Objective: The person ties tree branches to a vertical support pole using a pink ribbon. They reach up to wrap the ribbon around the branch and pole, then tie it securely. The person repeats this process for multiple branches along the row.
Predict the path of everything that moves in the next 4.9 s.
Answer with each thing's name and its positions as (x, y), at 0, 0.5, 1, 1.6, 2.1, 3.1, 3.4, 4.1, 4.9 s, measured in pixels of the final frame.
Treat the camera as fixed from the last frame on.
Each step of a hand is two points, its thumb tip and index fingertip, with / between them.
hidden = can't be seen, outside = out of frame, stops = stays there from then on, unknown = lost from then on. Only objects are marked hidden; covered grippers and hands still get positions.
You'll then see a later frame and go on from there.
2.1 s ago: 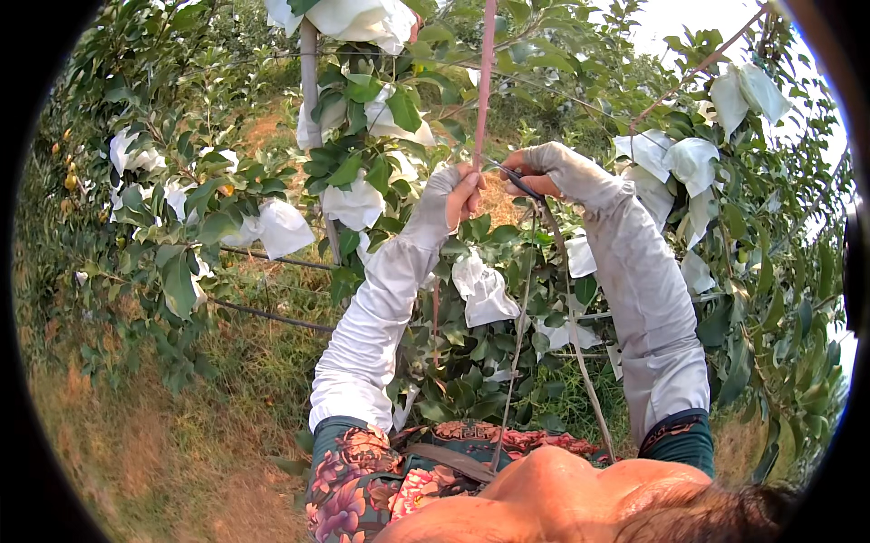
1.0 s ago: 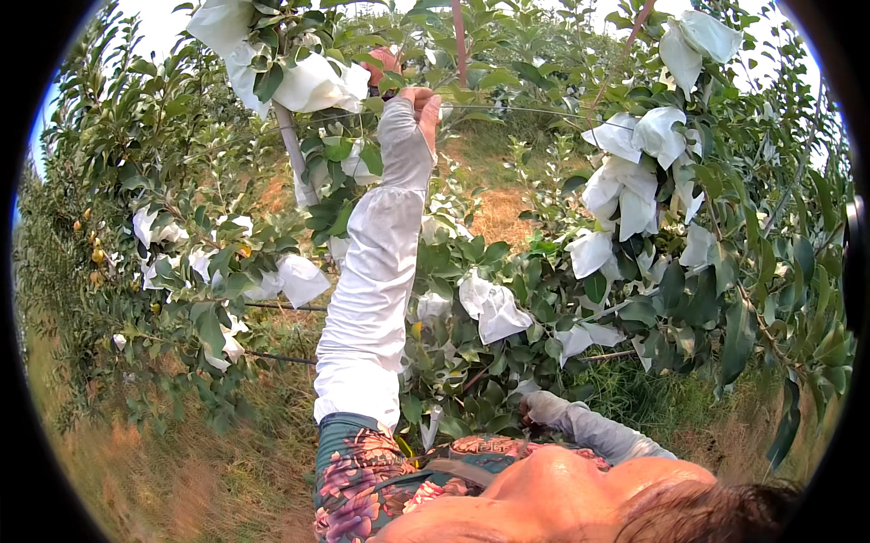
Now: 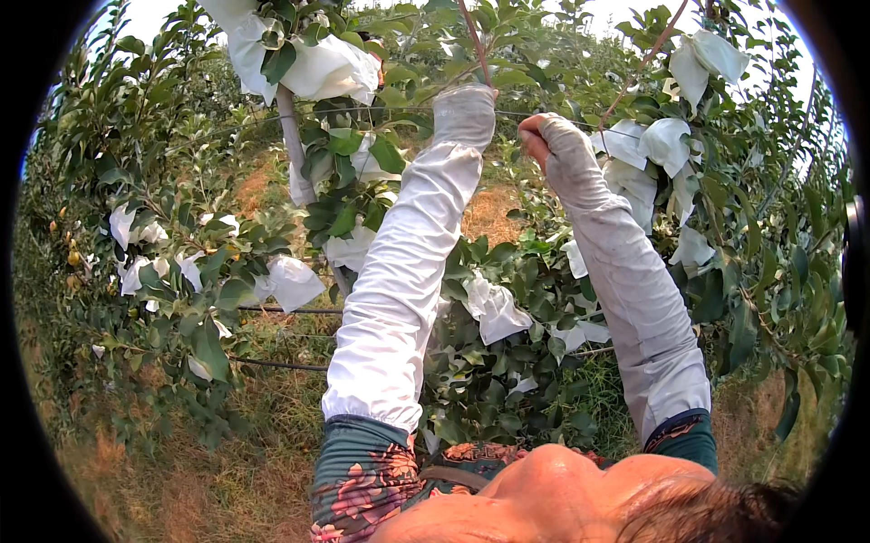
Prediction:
pink ribbon: (478, 49) (484, 55) (462, 72) (458, 75) (447, 61) (450, 62) (448, 44) (436, 51) (439, 48)
left hand: (498, 94)/(486, 102) (488, 108)/(484, 103) (457, 128)/(448, 123) (460, 148)/(459, 143) (456, 161)/(451, 161) (467, 138)/(482, 147) (450, 109)/(455, 104) (449, 105)/(441, 96) (450, 126)/(447, 125)
right hand: (529, 137)/(526, 128) (482, 85)/(480, 85) (463, 108)/(465, 107) (467, 103)/(466, 105) (435, 33)/(436, 30) (453, 102)/(455, 106) (458, 76)/(451, 75) (443, 99)/(445, 99) (447, 116)/(456, 120)

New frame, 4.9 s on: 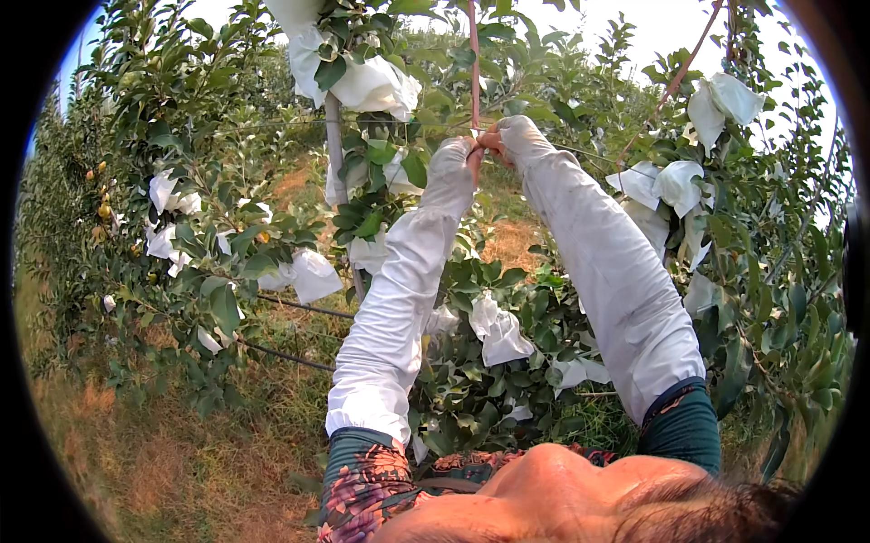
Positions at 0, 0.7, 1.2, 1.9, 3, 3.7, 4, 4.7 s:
pink ribbon: (476, 79) (476, 65) (467, 55) (482, 59) (471, 62) (483, 63) (469, 64) (473, 60)
leafy apple branch: (469, 7) outside outside outside outside outside outside outside
left hand: (478, 151)/(476, 151) (478, 129)/(476, 125) (468, 122)/(464, 115) (469, 123)/(469, 114) (465, 121)/(463, 118) (485, 94)/(485, 104) (468, 90)/(465, 97) (472, 96)/(470, 103)
right hand: (478, 143)/(485, 147) (503, 119)/(494, 115) (468, 119)/(466, 111) (473, 128)/(476, 121) (475, 120)/(476, 126) (499, 153)/(494, 149) (489, 162)/(484, 156) (484, 173)/(484, 168)

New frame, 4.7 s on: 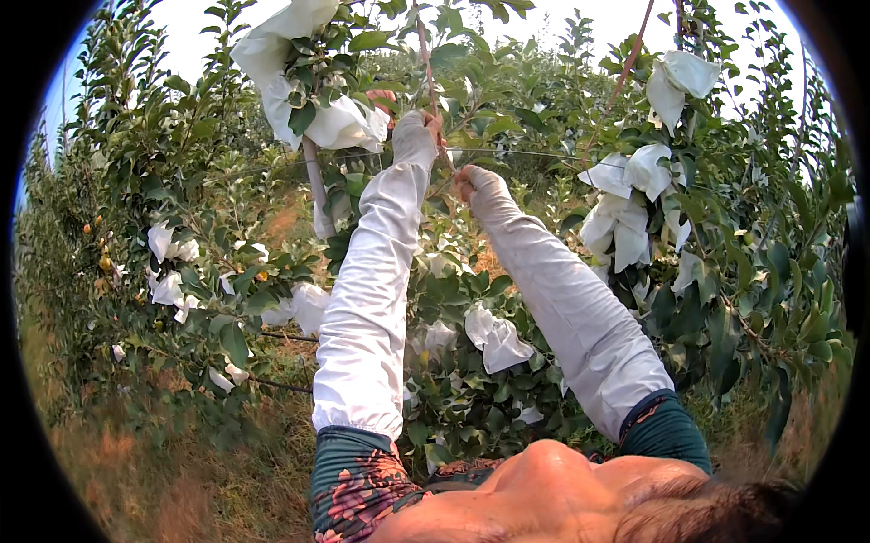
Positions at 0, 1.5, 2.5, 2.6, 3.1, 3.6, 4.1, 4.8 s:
pink ribbon: (431, 87) hidden hidden hidden (450, 98) stops
long pink ribbon: hidden hidden hidden hidden outside outside outside (540, 519)
left hand: (439, 118)/(439, 125) outside outside outside outside outside outside outside
right hand: (460, 191)/(459, 185) outside outside outside (517, 514)/(508, 518) (502, 536)/(496, 539) (517, 536)/(510, 538) (518, 532)/(508, 535)

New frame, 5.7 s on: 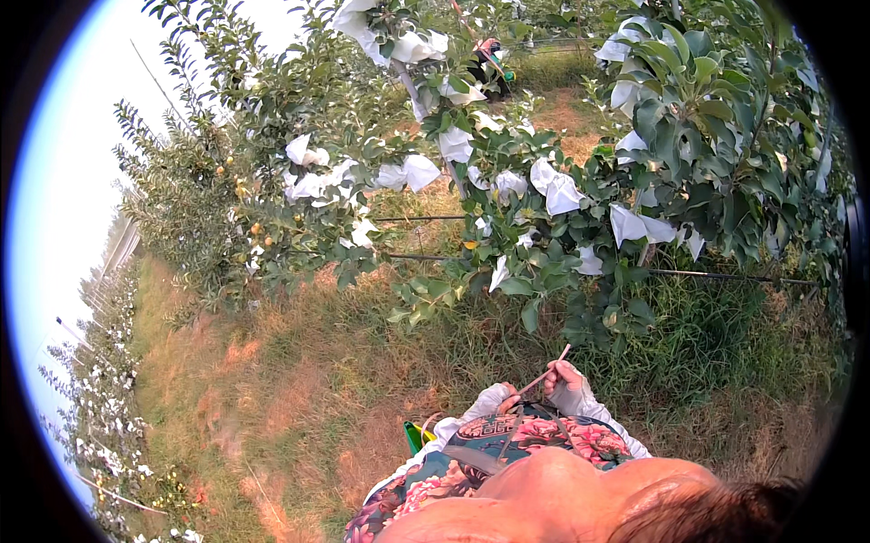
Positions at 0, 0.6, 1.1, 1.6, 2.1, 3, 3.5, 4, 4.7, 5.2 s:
long pink ribbon: (530, 386) (525, 389) (530, 392) (532, 393) (537, 391) (537, 390) (537, 392) (539, 394) (588, 390) (536, 374)
left hand: (514, 398)/(513, 398) (523, 394)/(519, 394) (517, 400)/(514, 398) (516, 401)/(516, 403) (519, 399)/(519, 400) (516, 396)/(515, 400) (520, 395)/(520, 399) (519, 398)/(518, 400) (521, 394)/(520, 395) (525, 389)/(531, 386)
right hand: (561, 364)/(554, 366) (579, 366)/(569, 369) (578, 370)/(570, 369) (583, 372)/(574, 373) (584, 371)/(577, 371) (583, 373)/(577, 371) (585, 376)/(580, 374) (586, 379)/(582, 378) (694, 384)/(690, 380) (557, 376)/(543, 379)

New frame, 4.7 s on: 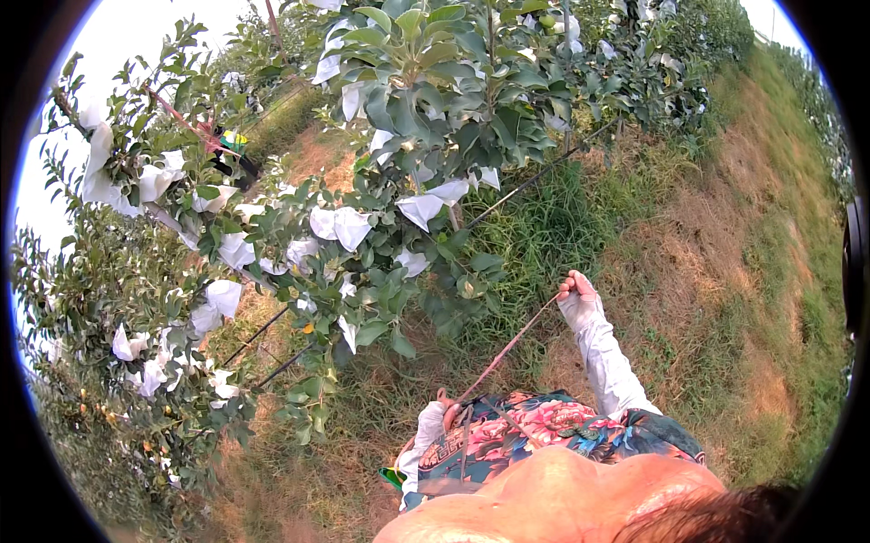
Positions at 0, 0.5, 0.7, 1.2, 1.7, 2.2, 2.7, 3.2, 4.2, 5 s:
long pink ribbon: (500, 356) (450, 382) (472, 386) (524, 362) (577, 360) (627, 335) (625, 249) (608, 218) (720, 183) (694, 128)
left hand: (454, 406)/(455, 407) (453, 401)/(455, 393) (460, 407)/(462, 399) (447, 407)/(447, 404) (423, 360)/(434, 364) (551, 313)/(557, 296) (625, 247)/(628, 247) (641, 212)/(643, 228) (714, 183)/(712, 187) (693, 139)/(691, 140)
right hand: (580, 273)/(574, 274) (467, 369)/(459, 380) (478, 346)/(470, 354) (612, 288)/(603, 288) (691, 286)/(685, 282) (652, 286)/(645, 284) (638, 278)/(632, 274) (646, 204)/(638, 206) (724, 166)/(719, 166) (693, 126)/(690, 127)

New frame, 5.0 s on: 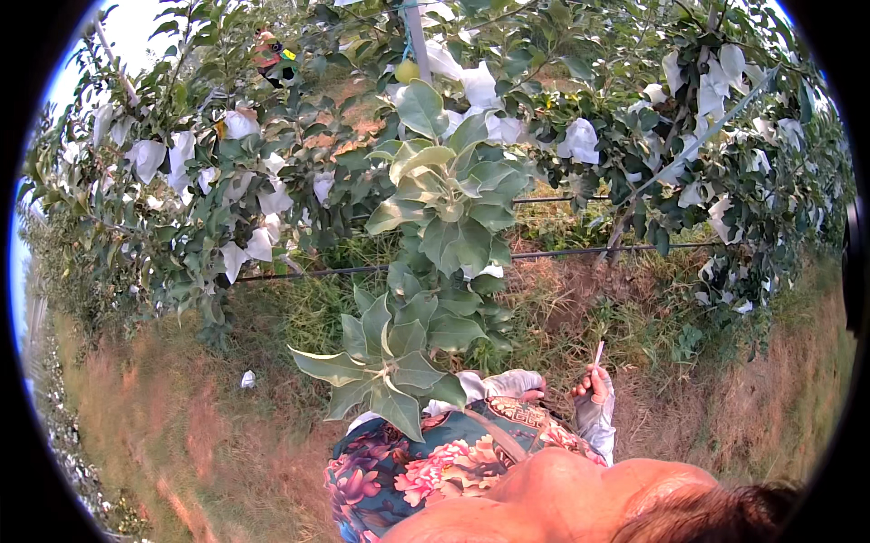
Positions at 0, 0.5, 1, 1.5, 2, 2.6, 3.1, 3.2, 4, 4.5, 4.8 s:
long pink ribbon: (587, 380) (606, 301) (575, 279) (548, 220) (523, 156) (546, 112) (524, 112) (529, 106) (531, 104) (531, 66) (499, 26)
left hand: (542, 398)/(542, 395) (551, 346)/(547, 343) (555, 339)/(552, 340) (514, 342)/(512, 341) (523, 301)/(524, 302) (563, 142)/(561, 135) outside outside unknown
right hand: (598, 372)/(593, 369) (609, 293)/(602, 294) (577, 277)/(572, 280) (549, 217)/(543, 220) (529, 157)/(521, 161) outside outside outside (461, 3)/outside outside outside

